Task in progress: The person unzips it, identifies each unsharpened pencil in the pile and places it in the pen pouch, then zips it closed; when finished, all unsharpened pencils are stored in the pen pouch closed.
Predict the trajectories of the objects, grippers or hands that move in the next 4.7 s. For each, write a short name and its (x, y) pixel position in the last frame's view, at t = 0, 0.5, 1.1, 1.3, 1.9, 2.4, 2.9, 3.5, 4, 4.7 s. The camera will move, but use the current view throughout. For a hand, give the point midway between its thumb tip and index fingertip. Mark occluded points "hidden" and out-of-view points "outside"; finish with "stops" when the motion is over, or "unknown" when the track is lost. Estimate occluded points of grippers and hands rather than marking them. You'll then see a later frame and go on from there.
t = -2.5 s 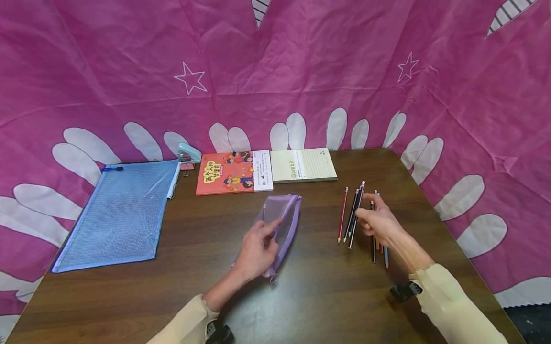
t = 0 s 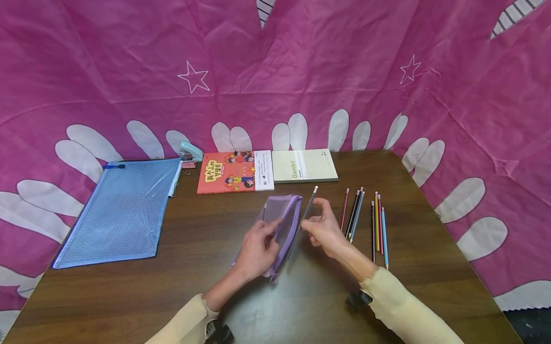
black unsharpened pencil: (301, 223) (297, 222) (292, 223) (291, 225) (287, 229) (285, 229) hidden hidden hidden hidden
right hand: (304, 214) (299, 215) (293, 217) (292, 219) (287, 223) (286, 223) (284, 223) (313, 216) (341, 212) (368, 209)

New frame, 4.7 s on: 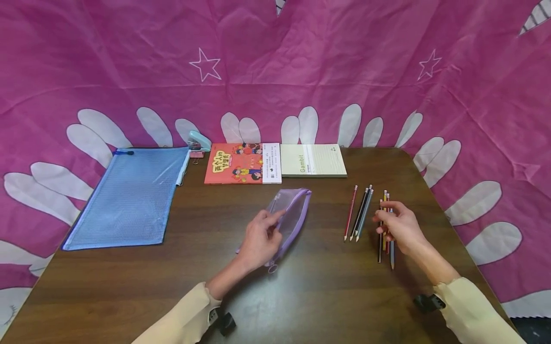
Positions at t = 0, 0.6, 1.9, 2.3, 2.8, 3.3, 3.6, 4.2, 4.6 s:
right hand: (378, 208) (383, 208) (382, 220) (381, 221) (378, 221) (376, 220) stops

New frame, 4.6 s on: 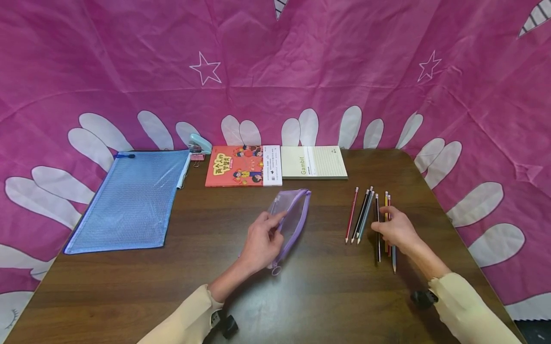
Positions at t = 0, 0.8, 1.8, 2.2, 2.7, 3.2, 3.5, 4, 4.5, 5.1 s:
black unsharpened pencil: (378, 228) (358, 228) (321, 219) (311, 217) (303, 218) (297, 223) (294, 223) (291, 224) hidden hidden
right hand: (374, 219) (358, 221) (322, 213) (313, 212) (305, 213) (297, 218) (294, 220) (291, 220) (290, 221) (310, 220)

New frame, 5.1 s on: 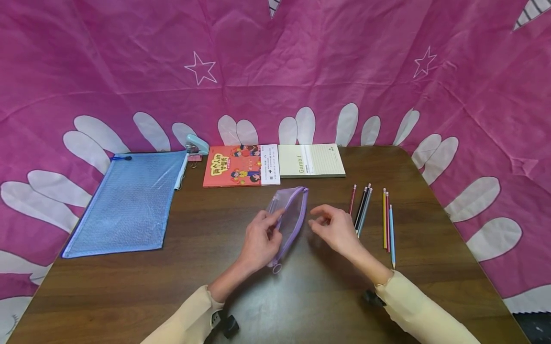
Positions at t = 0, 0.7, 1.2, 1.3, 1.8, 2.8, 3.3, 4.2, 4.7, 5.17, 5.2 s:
yellow unsharpened pencil: (384, 219) (384, 219) (384, 219) (384, 219) (384, 219) (377, 220) (375, 222) (373, 220) (374, 217) (367, 216) (366, 216)
right hand: (309, 219) (358, 216) (380, 217) (382, 217) (385, 218) (380, 219) (378, 219) (375, 219) (375, 216) (370, 213) (369, 213)

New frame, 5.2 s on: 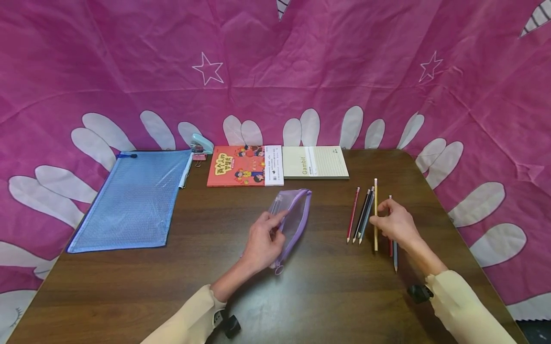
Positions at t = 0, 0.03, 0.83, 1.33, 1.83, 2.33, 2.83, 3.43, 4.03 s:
yellow unsharpened pencil: (376, 215) (375, 215) (360, 215) (345, 213) (326, 214) (311, 214) (303, 217) (294, 223) (293, 223)
right hand: (373, 216) (373, 216) (359, 217) (344, 218) (325, 218) (308, 218) (298, 224) (291, 230) (290, 231)

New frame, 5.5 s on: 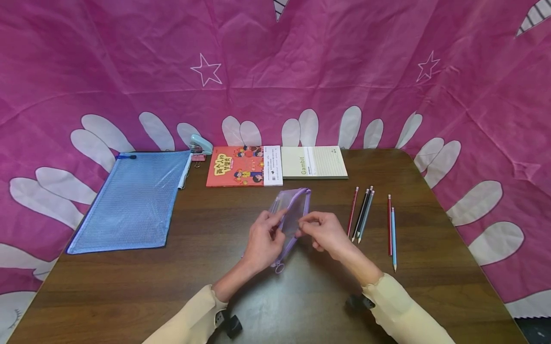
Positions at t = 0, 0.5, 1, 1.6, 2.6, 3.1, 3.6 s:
right hand: (298, 226) (336, 219) (377, 210) (388, 214) (393, 218) (390, 217) (387, 218)

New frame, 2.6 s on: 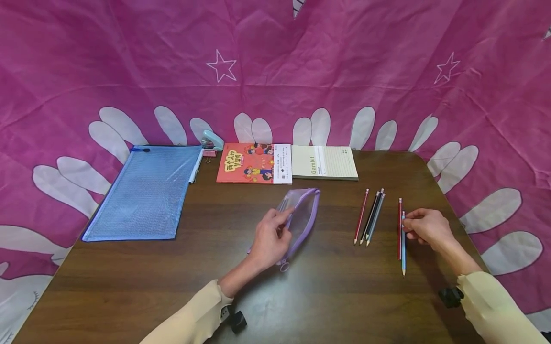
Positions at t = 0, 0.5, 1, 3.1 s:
right hand: (404, 222) (401, 221) (398, 222) (392, 215)

